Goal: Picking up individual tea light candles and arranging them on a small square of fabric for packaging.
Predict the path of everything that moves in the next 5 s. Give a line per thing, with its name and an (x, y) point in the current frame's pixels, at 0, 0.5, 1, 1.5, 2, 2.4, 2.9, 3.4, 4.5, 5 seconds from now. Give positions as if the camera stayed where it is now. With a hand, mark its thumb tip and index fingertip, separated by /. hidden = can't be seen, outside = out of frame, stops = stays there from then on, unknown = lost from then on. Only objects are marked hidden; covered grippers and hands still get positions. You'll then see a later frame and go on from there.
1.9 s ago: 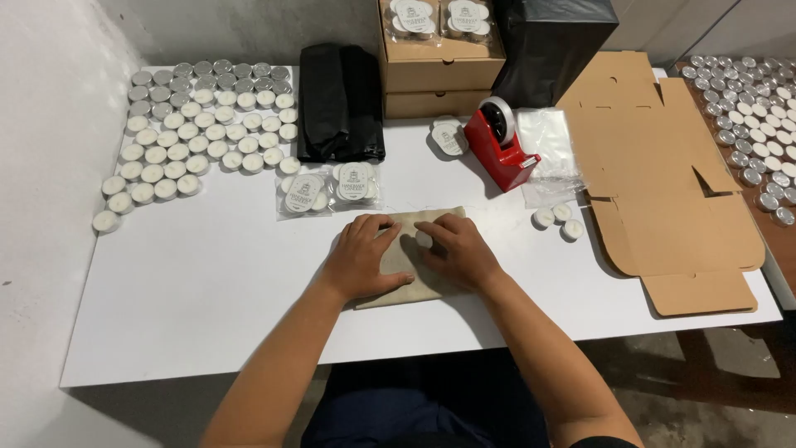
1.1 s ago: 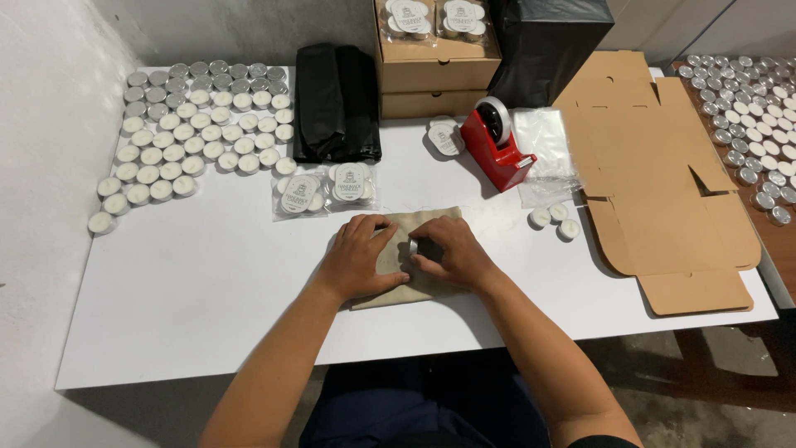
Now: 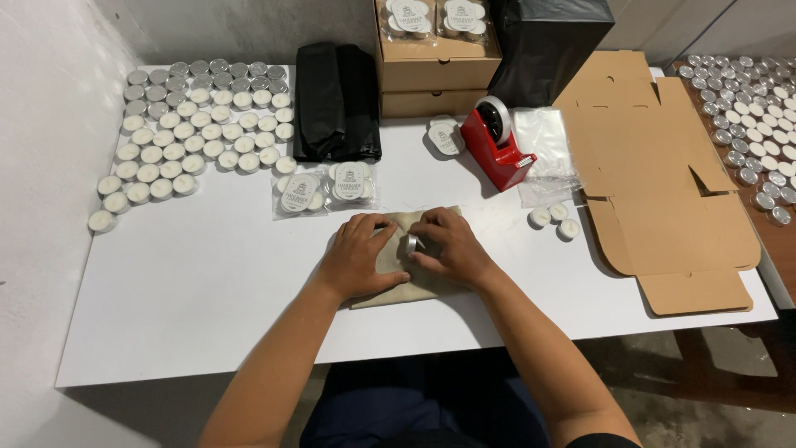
white tea light candle in metal cup: (412, 244) (413, 237) (411, 235) (411, 238) (412, 251) (412, 247) (413, 239) (414, 237) (417, 242) (426, 223)
right hand: (411, 255)/(411, 231) (413, 247)/(413, 226) (411, 249)/(411, 224) (415, 240)/(410, 223) (407, 257)/(412, 244) (409, 255)/(411, 235) (409, 249)/(411, 229) (413, 246)/(413, 230) (417, 238)/(416, 231) (427, 233)/(427, 209)

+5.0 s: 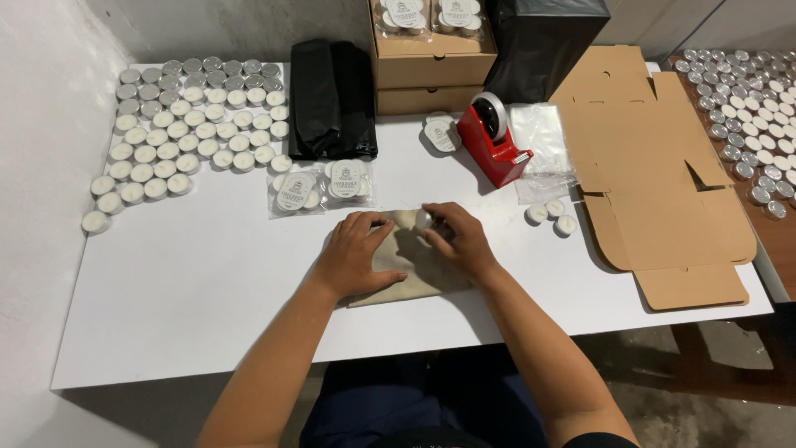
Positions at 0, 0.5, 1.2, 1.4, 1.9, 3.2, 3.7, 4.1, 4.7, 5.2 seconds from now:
white tea light candle in metal cup: (423, 220) (414, 232) (420, 236) (422, 235) (418, 246) (470, 218) (410, 239) (421, 231) stops
left hand: (407, 278)/(392, 226) (420, 287)/(395, 217) (417, 289)/(393, 217) (416, 289)/(393, 217) (417, 298)/(394, 216) (418, 300)/(392, 217) (415, 272)/(401, 261) (416, 270)/(395, 239) (415, 272)/(395, 221) (414, 271)/(395, 217)
right hand: (424, 230)/(424, 206) (417, 242)/(416, 219) (417, 250)/(412, 229) (415, 247)/(418, 228) (412, 259)/(411, 237) (486, 217)/(461, 203) (415, 248)/(403, 232) (418, 243)/(417, 219) stops

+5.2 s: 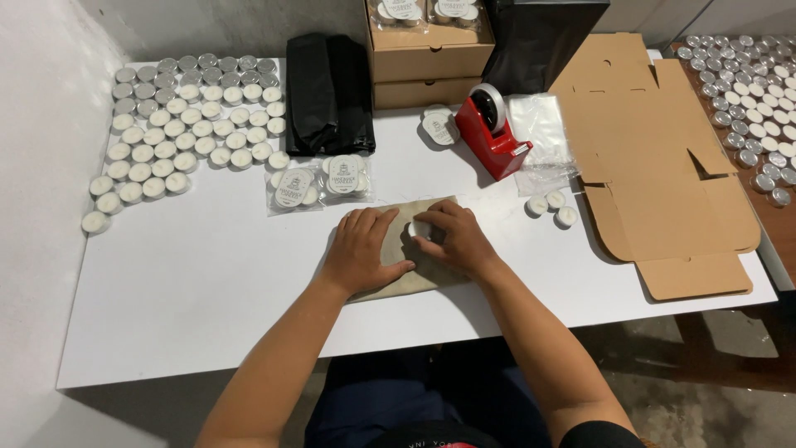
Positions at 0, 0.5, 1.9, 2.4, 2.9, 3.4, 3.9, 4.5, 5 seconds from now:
white tea light candle in metal cup: (420, 229) (540, 230) hidden (544, 219) stops
white tea light candle in metal cup: (177, 182) (177, 182) (177, 182) (177, 182) (204, 196) (231, 210) (391, 235) (407, 230) (407, 232)
left hand: (414, 265)/(395, 212) (413, 265)/(395, 213) (414, 264)/(394, 215) (408, 266)/(397, 220) (226, 185)/(192, 162) (248, 220)/(231, 206) (392, 246)/(399, 221) (411, 267)/(404, 198) (410, 269)/(402, 196)
right hand: (414, 238)/(416, 218) (537, 237)/(546, 230) (506, 232)/(534, 197) (423, 232)/(420, 196) (401, 242)/(407, 203) (401, 245)/(406, 205) (427, 233)/(415, 202) (420, 239)/(407, 220) (412, 243)/(405, 221)

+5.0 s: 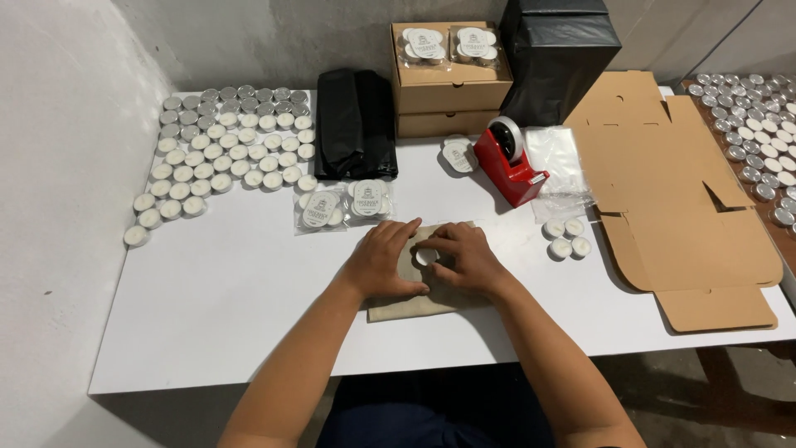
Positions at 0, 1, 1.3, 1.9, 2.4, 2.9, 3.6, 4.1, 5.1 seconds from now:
right hand: (429, 267)/(423, 244) (421, 265)/(428, 247) (422, 265)/(423, 248) (419, 262)/(430, 245) (418, 260)/(429, 243) (423, 254)/(423, 233) (426, 248)/(419, 238) (426, 253)/(420, 236) (422, 268)/(421, 252)

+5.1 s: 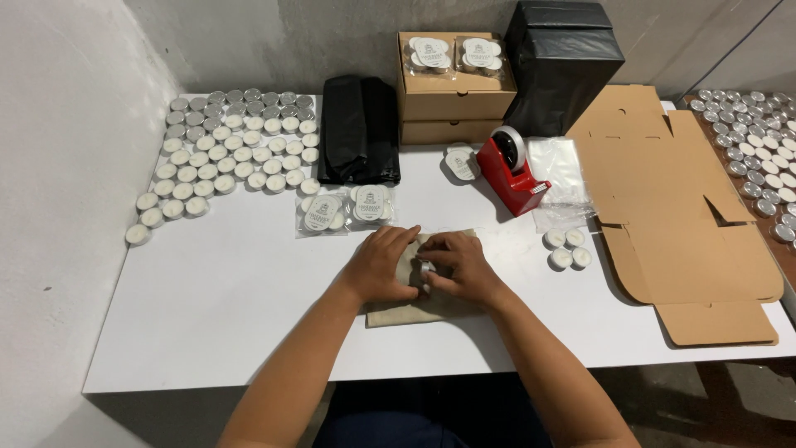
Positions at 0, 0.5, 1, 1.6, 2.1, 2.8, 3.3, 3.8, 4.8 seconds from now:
right hand: (422, 276)/(421, 260) (419, 282)/(424, 266) (420, 284)/(424, 267) (420, 274)/(422, 262) (419, 281)/(425, 267) (428, 253)/(425, 246) (420, 279)/(422, 255) (420, 278)/(421, 240) (423, 272)/(424, 251)

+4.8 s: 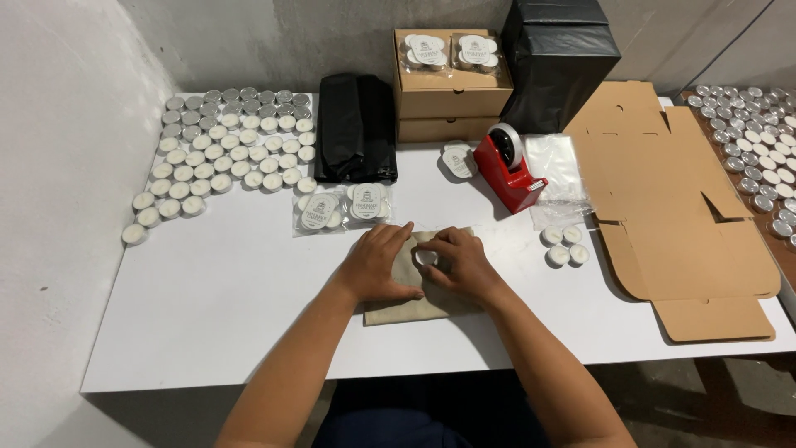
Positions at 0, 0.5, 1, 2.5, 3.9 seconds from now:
right hand: (421, 269)/(422, 248) (416, 263)/(429, 245) (417, 263)/(428, 247) (411, 264)/(430, 248) (415, 254)/(434, 244)

